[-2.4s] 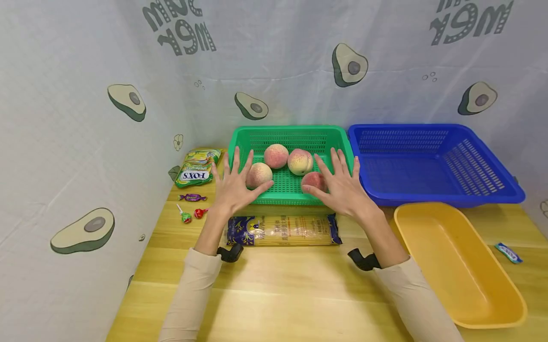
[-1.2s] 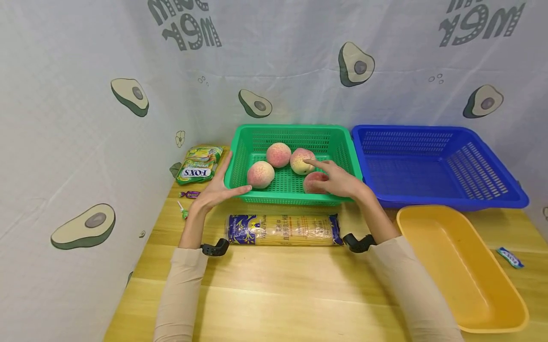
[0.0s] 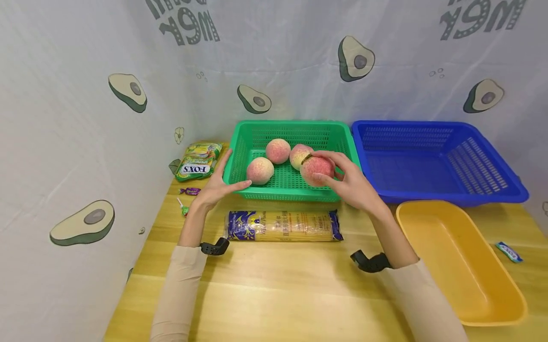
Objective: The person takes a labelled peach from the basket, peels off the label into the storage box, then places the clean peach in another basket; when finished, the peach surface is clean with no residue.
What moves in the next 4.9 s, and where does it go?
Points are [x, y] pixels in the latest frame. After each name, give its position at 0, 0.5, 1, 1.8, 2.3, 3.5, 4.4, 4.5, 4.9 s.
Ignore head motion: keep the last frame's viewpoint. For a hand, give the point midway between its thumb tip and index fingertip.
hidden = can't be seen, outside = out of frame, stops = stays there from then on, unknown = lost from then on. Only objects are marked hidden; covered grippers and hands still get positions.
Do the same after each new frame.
pink and yellow peach: [317, 170] [312, 239] [313, 257] [316, 265] stops
black and gold fruit label: [307, 158] [304, 224] [309, 244] [316, 257] [319, 261] [323, 263] [396, 231] [420, 231] [433, 242]
left hand: [248, 164] [279, 204] [317, 251] [327, 258] [329, 261] stops
right hand: [325, 167] [324, 238] [328, 261] [332, 251] [333, 254] [339, 259] [420, 225] [441, 223] [455, 237]

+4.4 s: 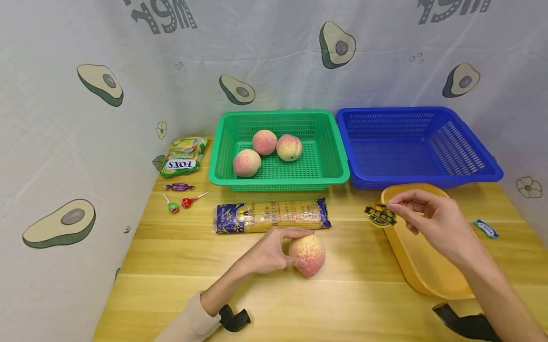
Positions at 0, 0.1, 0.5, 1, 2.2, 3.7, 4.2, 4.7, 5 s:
pink and yellow peach: [307, 255] [308, 255] [309, 255] [307, 256] [313, 251] [438, 135] stops
black and gold fruit label: [381, 216] [404, 214] [416, 225] [418, 213] stops
left hand: [318, 249] [318, 250] [318, 250] [318, 250] [319, 249] [380, 156] [258, 128] [233, 151] [231, 154]
right hand: [403, 209] [423, 206] [436, 219] [450, 214] [505, 158] unknown

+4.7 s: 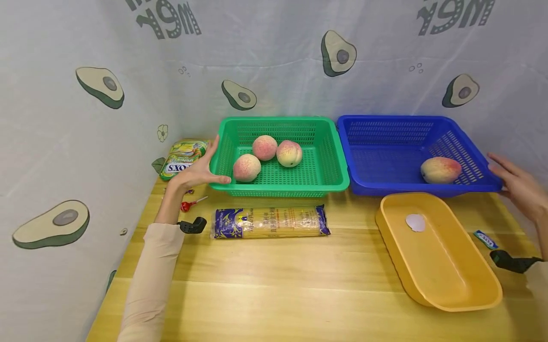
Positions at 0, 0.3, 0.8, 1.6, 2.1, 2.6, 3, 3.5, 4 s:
pink and yellow peach: [247, 168] [247, 168] [247, 168] [246, 168] [251, 163] [289, 210] [298, 252] stops
left hand: [234, 156] [232, 159] [232, 157] [233, 157] [233, 157] [233, 158] [231, 158] [259, 181] [310, 245]
right hand: [503, 156] [453, 118] [272, 145] [251, 167] [259, 158] [298, 205] [305, 250] stops

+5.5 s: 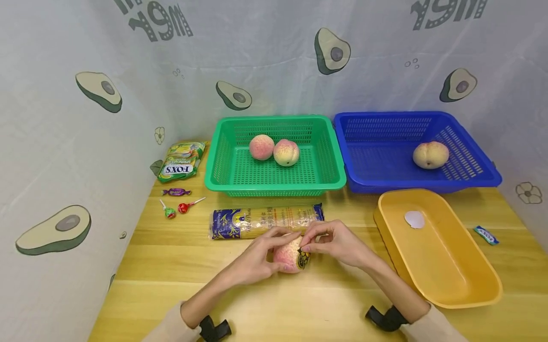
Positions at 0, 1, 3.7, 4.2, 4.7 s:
pink and yellow peach: [290, 255] [290, 255] [307, 226] [364, 147] [405, 162]
black and gold fruit label: [303, 257] [303, 259] [419, 250] stops
left hand: [306, 251] [298, 251] [312, 221] [373, 141] [363, 154]
right hand: [312, 250] [318, 255] [502, 160] unknown

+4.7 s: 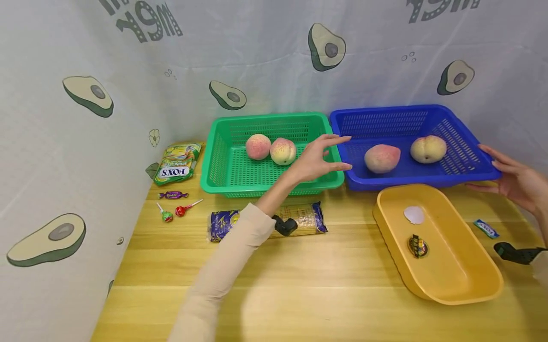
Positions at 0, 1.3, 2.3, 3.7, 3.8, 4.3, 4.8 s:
pink and yellow peach: [283, 151] [283, 151] [281, 153] [296, 258] stops
left hand: [360, 151] [225, 164] [225, 163] unknown

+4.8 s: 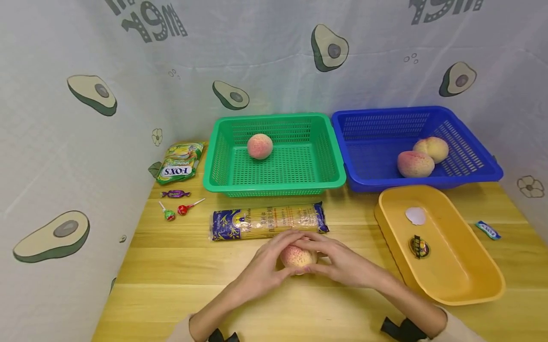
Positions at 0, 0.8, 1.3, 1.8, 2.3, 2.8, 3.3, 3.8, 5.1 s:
black and gold fruit label: hidden hidden [313, 261] [308, 258] [305, 262] [307, 263] [306, 262] [320, 261] [400, 226]
right hand: [306, 258] [311, 263] [312, 253] [319, 252] [318, 255] [318, 255] [318, 254] [339, 252] [437, 208]

